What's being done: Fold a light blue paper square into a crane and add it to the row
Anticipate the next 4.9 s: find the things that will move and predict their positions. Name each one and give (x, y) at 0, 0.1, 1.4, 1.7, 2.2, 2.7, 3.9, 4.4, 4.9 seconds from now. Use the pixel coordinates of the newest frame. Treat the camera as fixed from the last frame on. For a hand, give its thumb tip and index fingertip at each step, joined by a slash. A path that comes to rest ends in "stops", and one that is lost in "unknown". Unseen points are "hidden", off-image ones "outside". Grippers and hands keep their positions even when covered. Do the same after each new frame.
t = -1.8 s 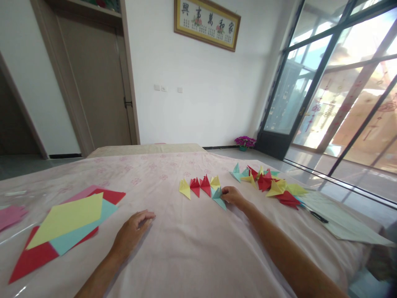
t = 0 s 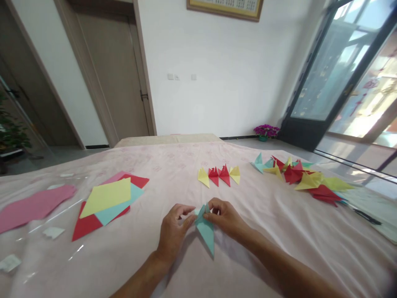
light blue paper crane: (205, 229) (201, 231) (194, 233) (193, 233) (193, 231) (193, 230) (240, 188) (237, 187) (237, 186)
left hand: (195, 214)/(194, 211) (195, 214)/(193, 216) (193, 221)/(190, 226) (192, 218)/(190, 225) (193, 219)/(192, 221) (191, 216)/(192, 219) stops
right hand: (206, 216)/(206, 216) (202, 219)/(201, 218) (198, 222)/(199, 224) (198, 220)/(198, 223) (198, 223)/(198, 216) (202, 223)/(203, 226) (246, 188)/(244, 188) (238, 184)/(238, 180) (239, 184)/(239, 180)

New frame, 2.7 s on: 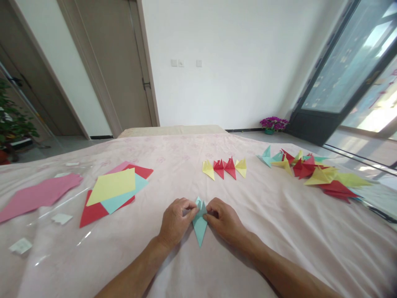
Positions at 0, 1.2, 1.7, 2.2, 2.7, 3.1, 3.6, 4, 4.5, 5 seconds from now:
light blue paper crane: (200, 223) (248, 182) (245, 180) stops
left hand: (197, 208)/(198, 211) (196, 208)/(200, 209) (196, 208)/(200, 209) (196, 208)/(200, 209) (196, 207)/(200, 209) (196, 208)/(200, 210) (197, 215)/(199, 200) (160, 216)/(163, 199) (122, 206)/(127, 199) (126, 199)/(123, 196)
right hand: (208, 216)/(210, 218) (254, 181)/(252, 182) (246, 178)/(245, 173) (246, 178)/(246, 174) (257, 179)/(253, 174) (250, 204)/(243, 202) (213, 206)/(208, 198) stops

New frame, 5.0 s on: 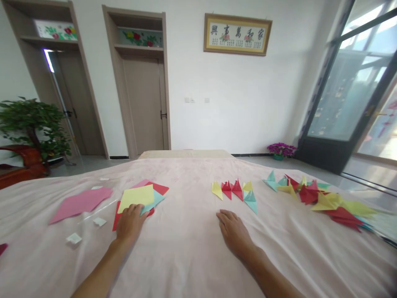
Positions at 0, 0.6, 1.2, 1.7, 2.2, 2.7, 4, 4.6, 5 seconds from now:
left hand: (147, 211)/(144, 208) (141, 211)/(141, 212) (138, 211)/(139, 214) (136, 212)/(138, 215) (140, 216)/(140, 216) (140, 213)/(139, 216) (138, 213)/(138, 218) stops

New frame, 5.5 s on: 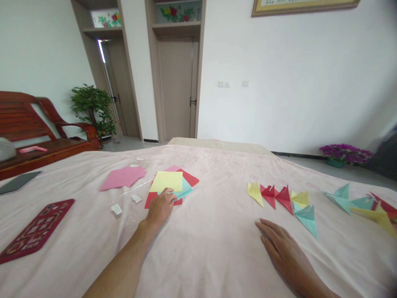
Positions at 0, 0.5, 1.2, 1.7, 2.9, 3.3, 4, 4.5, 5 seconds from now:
light blue paper square: (182, 190) (176, 186) (174, 186) (186, 180) (218, 212) stops
yellow paper square: (167, 181) (159, 180) (155, 180) stops
left hand: (172, 200)/(176, 201) (170, 197)/(170, 200) (166, 194)/(166, 197) (179, 194)/(181, 195) (203, 217)/(206, 210) (197, 215)/(201, 209) (191, 210)/(194, 207) (190, 210)/(192, 207) (193, 209)/(190, 201)

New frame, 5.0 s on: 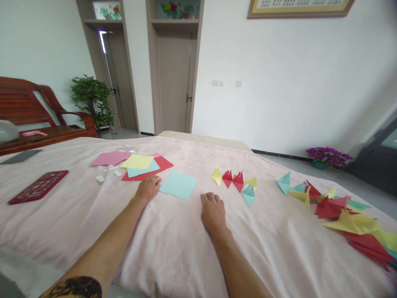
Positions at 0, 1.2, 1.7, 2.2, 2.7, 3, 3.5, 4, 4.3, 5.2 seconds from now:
light blue paper square: (178, 185) (178, 185) (179, 184) (183, 187) (189, 183) (189, 182) (188, 185) (186, 187) (185, 187) (186, 191)
left hand: (162, 183)/(162, 177) (161, 182)/(163, 183) (164, 184)/(169, 181) (175, 202)/(180, 189) (176, 193)/(181, 192) (175, 189)/(178, 190) (176, 189)/(178, 191) (170, 192)/(177, 193) (169, 193)/(177, 194) (166, 193)/(175, 192)
right hand: (208, 204)/(201, 197) (208, 203)/(201, 197) (207, 201)/(201, 195) (206, 204)/(200, 195) (208, 196)/(203, 181) (202, 193)/(199, 195) (200, 193)/(202, 199) (202, 198)/(195, 193) stops

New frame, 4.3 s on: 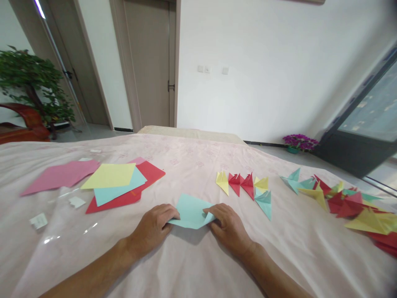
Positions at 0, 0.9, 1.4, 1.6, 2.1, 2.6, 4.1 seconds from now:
light blue paper square: (191, 213) (193, 221) (192, 220) (192, 215) (193, 226) (191, 213) (191, 214)
left hand: (166, 223)/(179, 223) (162, 224)/(175, 220) (166, 226)/(178, 218) (178, 230)/(185, 221) (172, 225)/(185, 221) (178, 227)/(181, 228) (172, 211)/(181, 209)
right hand: (214, 222)/(204, 213) (215, 224)/(203, 217) (216, 225)/(203, 221) (214, 225)/(204, 224) (214, 229)/(205, 227) (209, 227)/(203, 228) (208, 211)/(200, 206)

